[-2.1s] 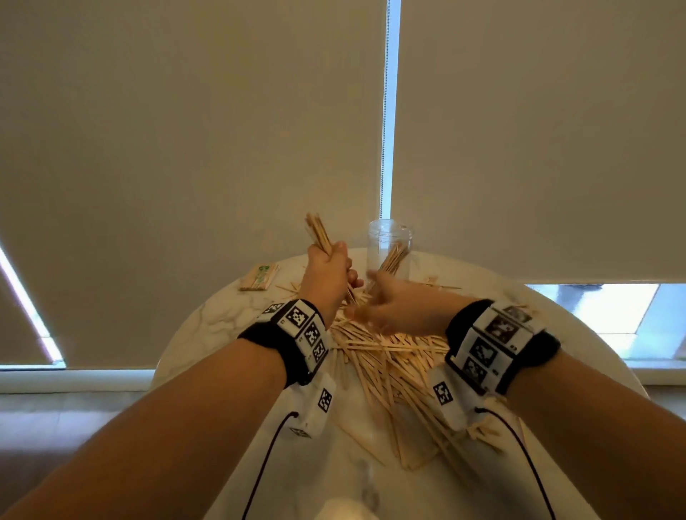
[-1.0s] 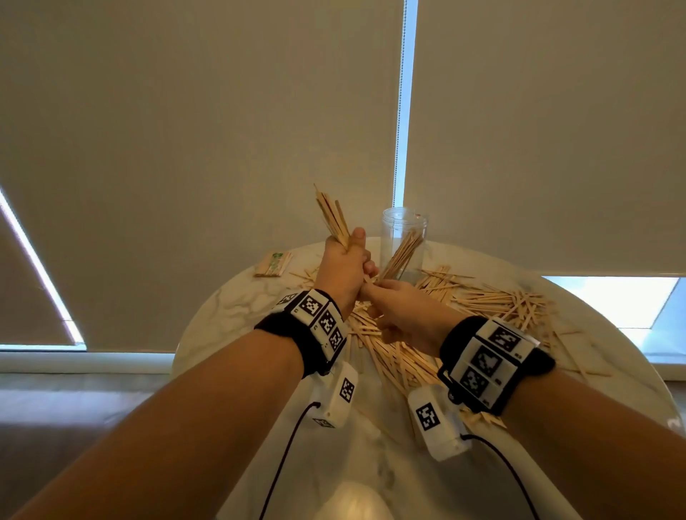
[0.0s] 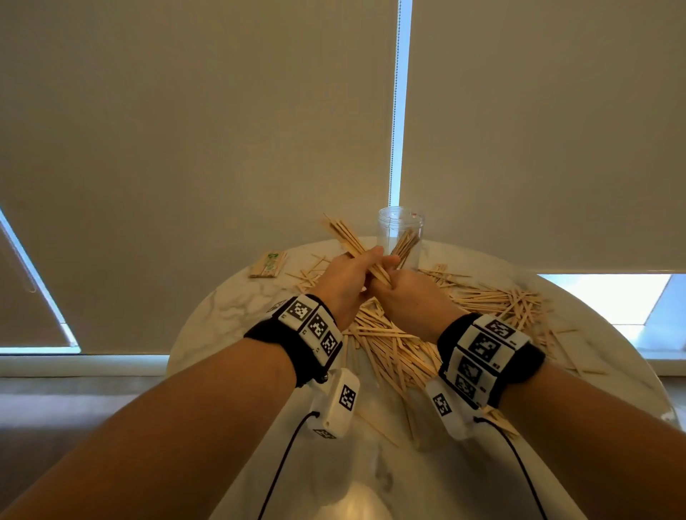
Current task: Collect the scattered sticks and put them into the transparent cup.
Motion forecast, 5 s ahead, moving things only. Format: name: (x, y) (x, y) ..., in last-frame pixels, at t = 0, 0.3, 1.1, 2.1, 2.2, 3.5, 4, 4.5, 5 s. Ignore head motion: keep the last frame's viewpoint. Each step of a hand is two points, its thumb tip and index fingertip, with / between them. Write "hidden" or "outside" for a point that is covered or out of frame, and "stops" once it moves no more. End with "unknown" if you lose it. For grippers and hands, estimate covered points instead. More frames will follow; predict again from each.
bundle of wooden sticks: (361, 254) (365, 277) (386, 249) (395, 249) (394, 253) hidden hidden hidden hidden
bundle of wooden sticks: hidden hidden hidden hidden hidden (432, 402) (430, 365) (408, 303) (351, 272)
left hand: (379, 248)/(391, 259) (329, 206)/(339, 215) (393, 229)/(388, 249) (411, 233)/(389, 217) (412, 233)/(388, 214) (334, 377)/(325, 378) (353, 309)/(353, 323) (369, 230)/(354, 264) (359, 250)/(355, 261)
right hand: (370, 270)/(378, 304) (370, 292)/(387, 317) (381, 241)/(406, 260) (400, 224)/(399, 222) (393, 221)/(395, 221) (399, 381)/(436, 380) (426, 375)/(432, 385) (401, 310)/(402, 325) (358, 291)/(351, 290)

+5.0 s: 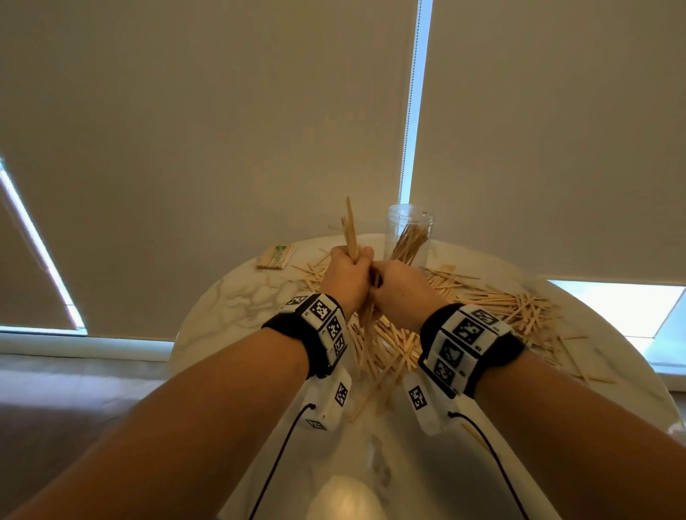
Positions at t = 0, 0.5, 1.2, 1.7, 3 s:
left hand: (368, 244)/(364, 255) (372, 249)/(385, 262) (393, 246)/(383, 282) (369, 240)/(371, 252) (391, 255)/(395, 274)
right hand: (365, 285)/(358, 284) (376, 251)/(380, 262) (381, 262)/(383, 269) (370, 301)/(373, 308) (368, 299)/(369, 314)

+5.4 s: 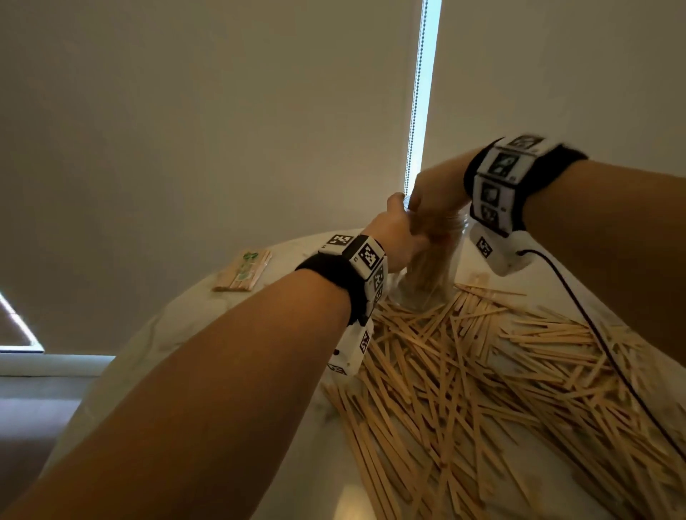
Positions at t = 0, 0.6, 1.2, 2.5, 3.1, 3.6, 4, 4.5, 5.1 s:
bundle of wooden sticks: hidden hidden hidden hidden (424, 446) (346, 341) (368, 318) (439, 314) (417, 287)
left hand: (425, 238)/(400, 195) (450, 362)/(395, 377) (383, 468)/(310, 450) (383, 438)/(361, 423) (438, 431)/(452, 443) (353, 315)/(370, 339) (382, 287)/(390, 299) (365, 233)/(359, 258) (407, 256)/(422, 261)
right hand: (425, 219)/(426, 216) (459, 295)/(479, 307) outside outside (477, 406)/(474, 437) (397, 408)/(458, 401) (444, 365)/(455, 376) (436, 311)/(435, 317) (415, 286)/(401, 292)

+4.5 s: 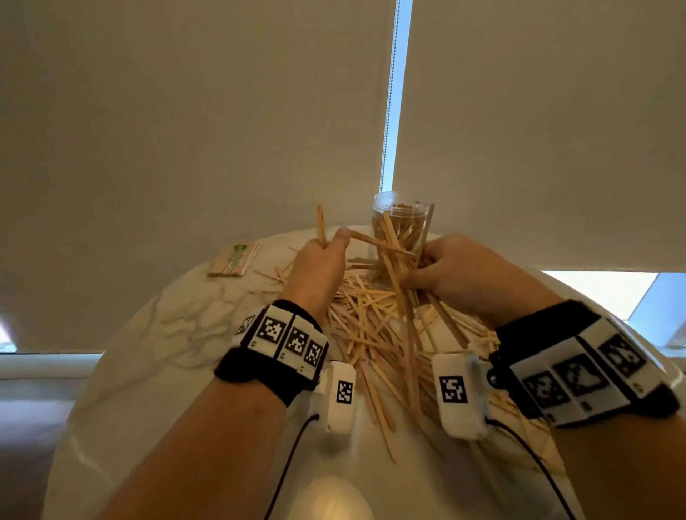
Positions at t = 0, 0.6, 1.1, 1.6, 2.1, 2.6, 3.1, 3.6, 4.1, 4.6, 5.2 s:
bundle of wooden sticks: (402, 281) (386, 261) (388, 262) (347, 238) (334, 235) (428, 256) (411, 249) (387, 240) (390, 277) (394, 280) (397, 271)
left hand: (344, 218)/(340, 241) (377, 237)/(390, 242) (387, 204)/(410, 231) (344, 213)/(351, 214) (321, 196)/(336, 209) (464, 263)/(444, 282) (438, 232)/(437, 263) (395, 219)/(423, 229) (358, 207)/(390, 226) (401, 242)/(397, 271) (384, 233)/(407, 248)
right hand: (399, 276)/(398, 281) (383, 258)/(372, 264) (393, 261)/(387, 276) (384, 274)/(389, 262) (369, 296)/(367, 307) (484, 149)/(476, 140) (437, 184)/(438, 169) (392, 276)/(393, 292) (398, 302)/(412, 317) (389, 276)/(412, 299) (406, 250)/(421, 298)

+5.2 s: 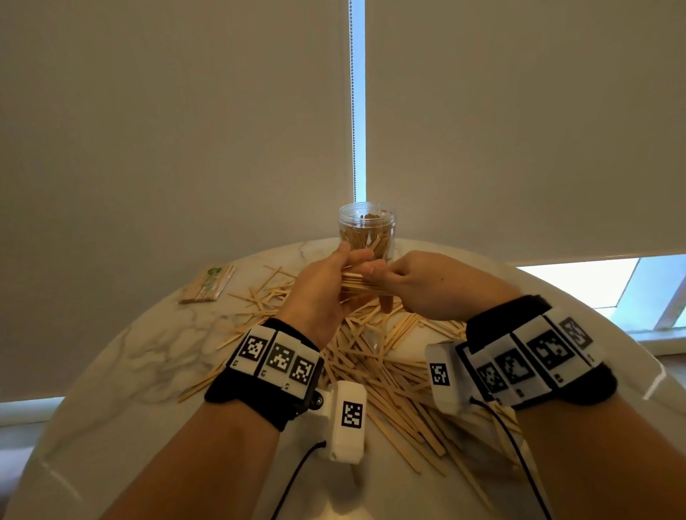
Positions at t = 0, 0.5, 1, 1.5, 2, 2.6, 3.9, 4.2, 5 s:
bundle of wooden sticks: (359, 282) (397, 216) (373, 231) (373, 246) hidden hidden hidden hidden hidden
bundle of wooden sticks: hidden hidden hidden hidden hidden hidden (420, 418) (417, 414) (367, 323)
left hand: (344, 245)/(370, 257) (352, 245)/(325, 230) (386, 237)/(340, 207) (372, 249)/(339, 207) (385, 240)/(335, 221) (371, 374)/(321, 371) (331, 389)/(321, 379) (319, 376)/(315, 368) (334, 321)/(346, 323)
right hand: (362, 261)/(384, 307) (407, 203)/(423, 236) (374, 224)/(379, 209) (366, 228)/(366, 213) (369, 191)/(363, 200) (394, 400)/(463, 395) (405, 409)/(410, 392) (403, 405)/(408, 387) (365, 347)/(361, 357)

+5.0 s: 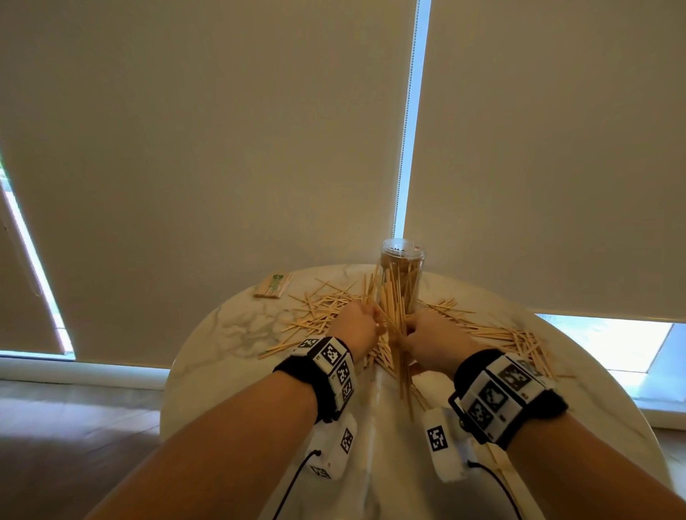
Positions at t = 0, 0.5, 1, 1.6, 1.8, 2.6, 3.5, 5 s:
bundle of wooden sticks: (397, 322) (365, 323) (374, 311) (375, 307) (379, 309) (354, 301) (367, 309) (389, 316)
left hand: (374, 318)/(382, 320) (372, 290)/(373, 303) (369, 282)/(386, 292) (394, 274)/(391, 299) (402, 279)/(392, 304) (351, 254)/(353, 267) (330, 233)/(324, 245) (381, 272)/(387, 322)
right hand: (394, 337)/(390, 344) (370, 332)/(364, 334) (383, 299)/(386, 296) (388, 254)/(385, 238) (389, 243)/(387, 211) (362, 367)/(371, 355) (376, 336)/(387, 353) (396, 301)/(421, 335)

